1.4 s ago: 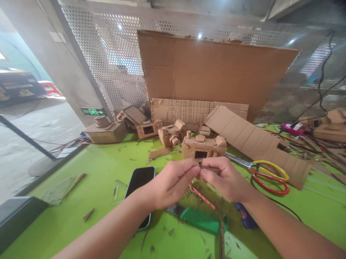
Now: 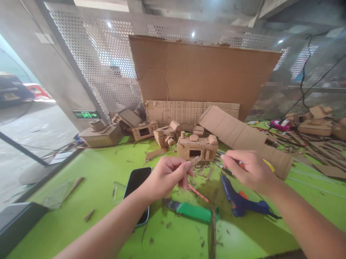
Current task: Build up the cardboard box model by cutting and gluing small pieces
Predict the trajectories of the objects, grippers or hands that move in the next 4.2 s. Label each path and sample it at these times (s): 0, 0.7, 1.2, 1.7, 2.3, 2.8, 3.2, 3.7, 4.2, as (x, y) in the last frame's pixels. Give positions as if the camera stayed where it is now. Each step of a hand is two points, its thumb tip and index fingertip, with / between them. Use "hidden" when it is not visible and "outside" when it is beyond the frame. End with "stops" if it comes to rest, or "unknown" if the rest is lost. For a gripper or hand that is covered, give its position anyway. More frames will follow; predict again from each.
scissors with red and yellow handles: (246, 165) (263, 159) (233, 193) (225, 192) (223, 192) (222, 192) (228, 189) (262, 171) (233, 205)
small cardboard piece: (195, 161) (189, 153) (193, 155) (196, 159) (195, 159) (195, 159) (194, 159) (189, 150) (190, 157)
left hand: (193, 163)/(193, 179) (188, 155)/(190, 170) (189, 159)/(192, 173) (192, 162)/(194, 176) (193, 162)/(194, 176) (194, 163)/(194, 176) (192, 161)/(195, 175) (188, 152)/(197, 161) (196, 161)/(196, 172)
right hand: (224, 159)/(232, 171) (258, 166)/(261, 165) (230, 207)/(227, 198) (221, 204)/(219, 200) (219, 199)/(218, 197) (215, 199)/(223, 206) (219, 193)/(229, 199) (252, 175)/(262, 179) (223, 214)/(227, 205)

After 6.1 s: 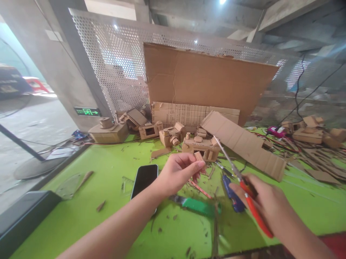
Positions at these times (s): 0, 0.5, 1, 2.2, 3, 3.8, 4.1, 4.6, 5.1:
scissors with red and yellow handles: (242, 184) (259, 175) (256, 174) stops
blue hot glue gun: (235, 197) (235, 197) (235, 197) (235, 197) (224, 141) (210, 150) stops
small cardboard piece: (199, 157) (198, 160) (192, 156) (194, 162) (186, 148) (184, 141) stops
left hand: (207, 164)/(201, 173) (206, 166)/(198, 173) (194, 162)/(193, 169) (194, 159)/(194, 161) (186, 149)/(185, 154) (182, 145)/(183, 149) (183, 146)/(184, 151) stops
right hand: (234, 186)/(240, 191) (261, 179)/(261, 174) (197, 159)/(194, 157) (235, 183)/(231, 175) (220, 151)/(217, 154) (207, 156)/(208, 164) (206, 157)/(211, 166) (208, 155)/(213, 164) (207, 157)/(214, 166)

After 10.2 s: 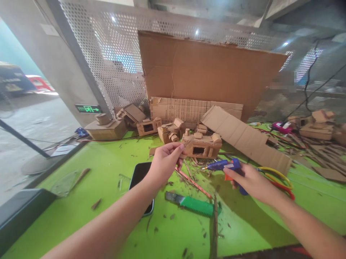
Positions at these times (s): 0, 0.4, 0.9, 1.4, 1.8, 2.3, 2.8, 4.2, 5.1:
blue hot glue gun: (230, 169) (229, 171) (216, 168) stops
small cardboard piece: (187, 144) (190, 146) (192, 143) (201, 153) (205, 148) (202, 150) (203, 148) (199, 152) (198, 155)
left hand: (187, 145)/(187, 151) (191, 150)/(191, 157) (191, 147)/(189, 154) (200, 156)/(198, 161) (188, 158)/(194, 153) (189, 152)/(193, 147) (197, 156)/(201, 147) (198, 158)/(195, 146) (198, 157)/(196, 157)
right hand: (223, 169)/(227, 174) (226, 169)/(233, 162) (201, 145)/(196, 137) (203, 159)/(199, 151) (206, 150)/(204, 147) (204, 152)/(201, 151) (205, 151)/(201, 150) (202, 154)/(199, 148) (200, 155)/(199, 156)

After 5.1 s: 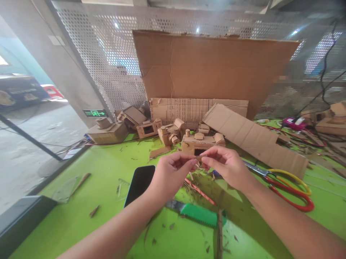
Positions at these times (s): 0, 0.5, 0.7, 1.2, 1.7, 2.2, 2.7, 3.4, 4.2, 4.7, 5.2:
blue hot glue gun: (217, 174) (217, 174) (243, 182) (252, 175) (228, 142) (225, 154) (225, 152) (220, 155) stops
small cardboard piece: (199, 158) (193, 160) (193, 163) (190, 163) (182, 157) (192, 153) (196, 163) (194, 157) (192, 153) stops
left hand: (199, 161)/(197, 161) (196, 160)/(192, 161) (197, 163)/(194, 162) (192, 165)/(193, 161) (181, 156)/(184, 154) (193, 152)/(192, 155) (200, 162)/(196, 168) (197, 158)/(193, 162) (194, 156)/(187, 164) (193, 156)/(187, 164) (191, 155)/(184, 165)
right hand: (201, 159)/(201, 159) (215, 164)/(221, 166) (226, 169)/(239, 169) (244, 175)/(248, 165) (227, 144)/(223, 149) (222, 154)/(221, 162) (222, 152)/(220, 159) (216, 158)/(217, 161) (215, 159)/(216, 162) stops

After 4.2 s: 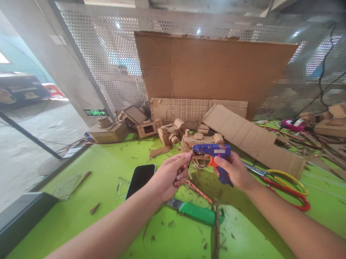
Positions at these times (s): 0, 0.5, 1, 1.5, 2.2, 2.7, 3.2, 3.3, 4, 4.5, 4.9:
blue hot glue gun: (217, 155) (217, 155) (216, 155) (219, 153) (226, 149) (226, 149) (224, 149) stops
small cardboard piece: (191, 153) (190, 152) (190, 152) (187, 150) (169, 144) (169, 149) stops
left hand: (193, 155)/(186, 163) (192, 156)/(186, 163) (190, 155)/(183, 164) (187, 152)/(181, 164) (171, 144)/(168, 149) (170, 162)/(172, 152) (169, 157)/(172, 156) (169, 156)/(172, 156) (173, 150)/(172, 155) (171, 151)/(172, 153) (170, 150)/(171, 154)
right hand: (213, 158)/(215, 162) (213, 158)/(214, 162) (213, 159)/(214, 163) (218, 156)/(217, 161) (223, 150)/(221, 154) (222, 149)/(221, 155) (220, 150)/(220, 158) stops

